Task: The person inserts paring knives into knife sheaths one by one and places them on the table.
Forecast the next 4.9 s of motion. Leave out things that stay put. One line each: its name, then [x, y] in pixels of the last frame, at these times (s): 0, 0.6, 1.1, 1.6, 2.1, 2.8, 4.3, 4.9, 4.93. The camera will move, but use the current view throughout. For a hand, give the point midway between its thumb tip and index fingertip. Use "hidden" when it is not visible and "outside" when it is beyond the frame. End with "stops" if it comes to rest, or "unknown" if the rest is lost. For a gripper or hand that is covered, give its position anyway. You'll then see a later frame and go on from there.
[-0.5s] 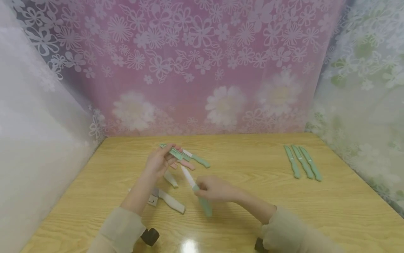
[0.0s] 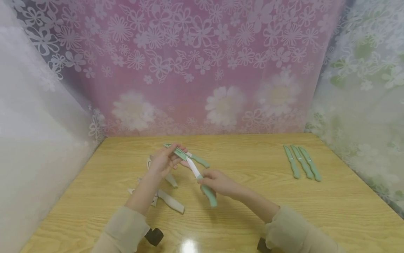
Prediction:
green-handled paring knife with white blade: [202, 182] [206, 179] [208, 177] [209, 176] stops
green knife sheath: [176, 151] [181, 152] [186, 153] [189, 155] [191, 157] [193, 157] [198, 163] stops
left hand: [183, 144] [188, 146] [193, 147] [197, 150] [200, 152] [202, 153] [206, 157] [202, 156] [201, 156]
right hand: [203, 183] [206, 179] [209, 177] stops

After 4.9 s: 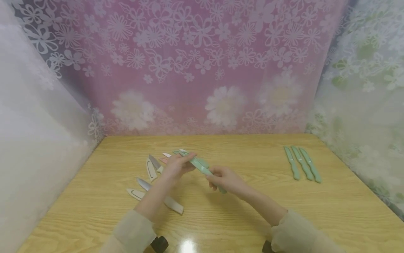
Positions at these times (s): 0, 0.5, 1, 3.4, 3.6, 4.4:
green-handled paring knife with white blade: [210, 174] [219, 181] [242, 175] hidden hidden [316, 165]
green knife sheath: [196, 162] [202, 170] [225, 162] hidden hidden [311, 155]
large cream knife sheath: [138, 195] [138, 195] [138, 195] [138, 180] [141, 175] [139, 169]
left hand: [201, 157] [201, 166] [178, 175] [141, 183] [143, 176] [145, 164]
right hand: [211, 179] [223, 186] [247, 179] unknown

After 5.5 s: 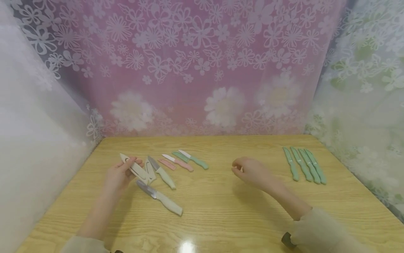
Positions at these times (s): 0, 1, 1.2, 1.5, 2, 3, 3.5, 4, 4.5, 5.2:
large cream-handled steel knife: [160, 197] [160, 197] [159, 198] [158, 199] [159, 199] [190, 178] [201, 182] [199, 182] stops
large cream knife sheath: [135, 169] [140, 169] [139, 170] [140, 170] [140, 169] [146, 160] [150, 158] [156, 157] [159, 158] [165, 159]
left hand: [141, 157] [145, 158] [144, 158] [145, 158] [145, 158] [151, 150] [154, 149] [158, 148] [162, 149] [169, 149]
right hand: [236, 168] [171, 205] [170, 205] [171, 203] [173, 207] [199, 184] [212, 190] [211, 191] [210, 192] [207, 188]

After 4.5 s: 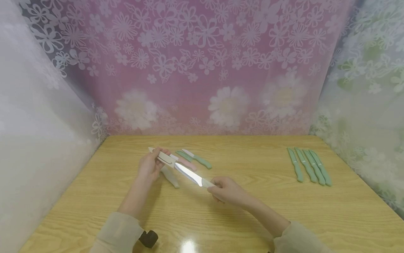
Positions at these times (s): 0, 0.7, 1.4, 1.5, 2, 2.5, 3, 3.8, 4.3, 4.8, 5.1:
large cream-handled steel knife: [202, 182] [201, 179] [201, 178] [201, 178] [201, 177] [203, 175] [201, 174] [200, 173] [202, 174] [212, 171] [224, 167]
large cream knife sheath: [163, 157] [169, 158] [176, 159] [176, 159] [179, 159] [184, 160] [185, 160] [188, 161] [188, 162] [196, 158] [209, 152]
left hand: [166, 148] [172, 148] [179, 149] [180, 149] [182, 149] [187, 149] [188, 149] [190, 150] [190, 152] [189, 152] [174, 154]
right hand: [214, 192] [211, 188] [210, 187] [210, 187] [210, 186] [211, 184] [209, 183] [208, 181] [210, 183] [223, 182] [233, 178]

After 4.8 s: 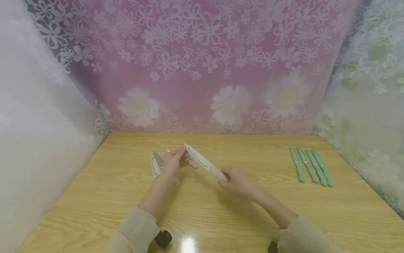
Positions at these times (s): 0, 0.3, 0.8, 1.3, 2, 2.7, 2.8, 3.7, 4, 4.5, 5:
large cream-handled steel knife: [213, 169] [225, 166] [257, 155] [281, 155] [289, 164] stops
large cream knife sheath: [198, 157] [211, 151] [247, 140] [275, 142] [285, 153] stops
small cream-handled steel knife: [161, 162] [161, 162] [161, 162] [161, 162] [161, 162] [161, 162] [161, 162] [161, 162] [161, 162] [161, 162] [167, 172]
small cream knife sheath: [155, 167] [155, 166] [154, 164] [153, 165] [146, 166] [145, 164] [144, 162] [146, 158] [147, 159] stops
left hand: [191, 150] [176, 152] [160, 165] [158, 170] [149, 173] [146, 169] [146, 167] [154, 155] stops
right hand: [224, 181] [235, 177] [263, 168] [285, 164] [292, 169] [293, 173] [293, 174] [272, 160] [247, 155] [201, 163] [177, 176]

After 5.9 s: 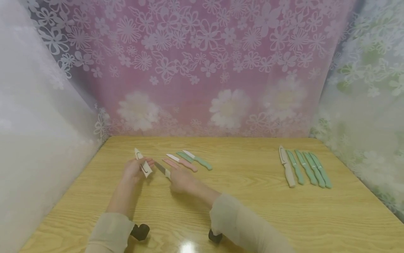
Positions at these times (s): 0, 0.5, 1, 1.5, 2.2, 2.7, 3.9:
small cream-handled steel knife: [168, 174] [174, 173] [190, 173] [196, 177] [196, 178] [195, 180] [195, 175]
small cream knife sheath: [143, 163] [141, 162] [148, 157] [155, 155] [160, 155] [161, 157] [168, 157]
left hand: [150, 157] [148, 156] [152, 152] [161, 150] [167, 150] [166, 151] [175, 151]
right hand: [178, 184] [175, 168] [196, 178] [208, 184] [207, 186] [206, 187] [204, 183]

